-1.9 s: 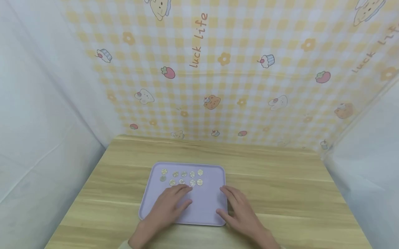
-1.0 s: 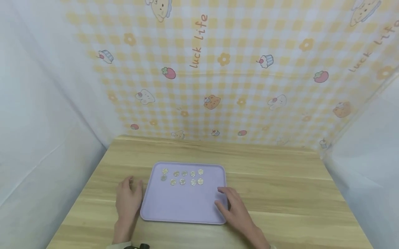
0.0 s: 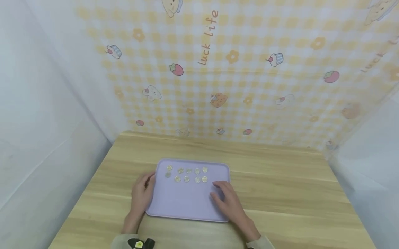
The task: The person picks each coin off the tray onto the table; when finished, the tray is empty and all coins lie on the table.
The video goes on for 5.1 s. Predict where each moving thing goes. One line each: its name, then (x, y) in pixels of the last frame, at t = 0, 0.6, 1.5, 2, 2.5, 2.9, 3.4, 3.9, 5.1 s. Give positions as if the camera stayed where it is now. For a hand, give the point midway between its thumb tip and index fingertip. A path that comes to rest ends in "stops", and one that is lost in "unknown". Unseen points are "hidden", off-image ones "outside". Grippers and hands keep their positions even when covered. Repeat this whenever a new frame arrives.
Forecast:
gold coin: (204, 179) (204, 179) (205, 179) (206, 180) (206, 179) (205, 180) (204, 180) (208, 178) (235, 168)
right hand: (210, 190) (206, 182) (203, 180) (203, 182) (202, 180) (200, 181) (200, 182) (203, 179) (232, 169)

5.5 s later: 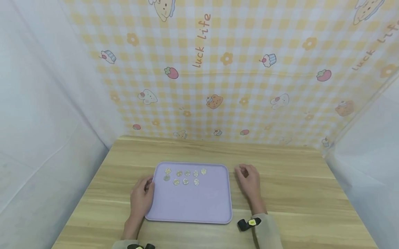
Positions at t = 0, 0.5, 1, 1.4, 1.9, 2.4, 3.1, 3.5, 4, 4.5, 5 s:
right hand: (235, 169) (234, 170) (235, 170) (235, 170) (236, 168) (231, 168) (217, 171) (210, 169) (205, 169) (199, 170) (201, 172)

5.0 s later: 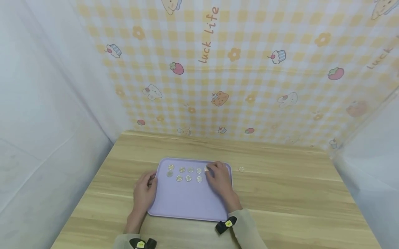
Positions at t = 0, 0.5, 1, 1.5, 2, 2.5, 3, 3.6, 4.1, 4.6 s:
gold coin: (206, 169) (208, 171) (207, 171) (207, 172) (206, 173) (205, 173) (209, 171) (215, 169) (224, 168) (237, 167)
right hand: (204, 170) (205, 172) (204, 173) (203, 174) (202, 175) (203, 175) (206, 173) (212, 171) (222, 169) (235, 168)

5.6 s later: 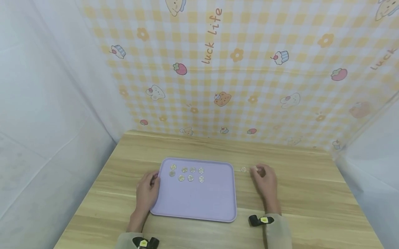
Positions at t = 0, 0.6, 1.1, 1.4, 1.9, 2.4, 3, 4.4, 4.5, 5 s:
right hand: (253, 169) (251, 170) (251, 171) (251, 170) (251, 170) (253, 168) (250, 167) (221, 170) (219, 171) (211, 174)

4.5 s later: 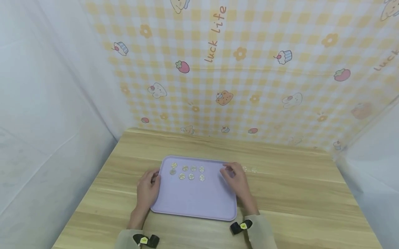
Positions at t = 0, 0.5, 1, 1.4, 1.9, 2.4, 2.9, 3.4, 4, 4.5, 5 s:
right hand: (220, 169) (212, 173) (204, 177) (200, 179) stops

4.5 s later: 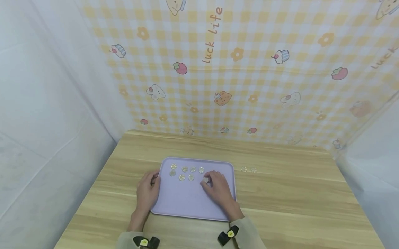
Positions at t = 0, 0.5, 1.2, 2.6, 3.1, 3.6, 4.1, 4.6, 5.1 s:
gold coin: (205, 180) (204, 181) (204, 181) (217, 173) (224, 170) (229, 169) (237, 167) (244, 166) (253, 166)
right hand: (201, 181) (200, 182) (200, 182) (213, 174) (220, 172) (225, 169) (235, 167) (242, 166) (251, 165)

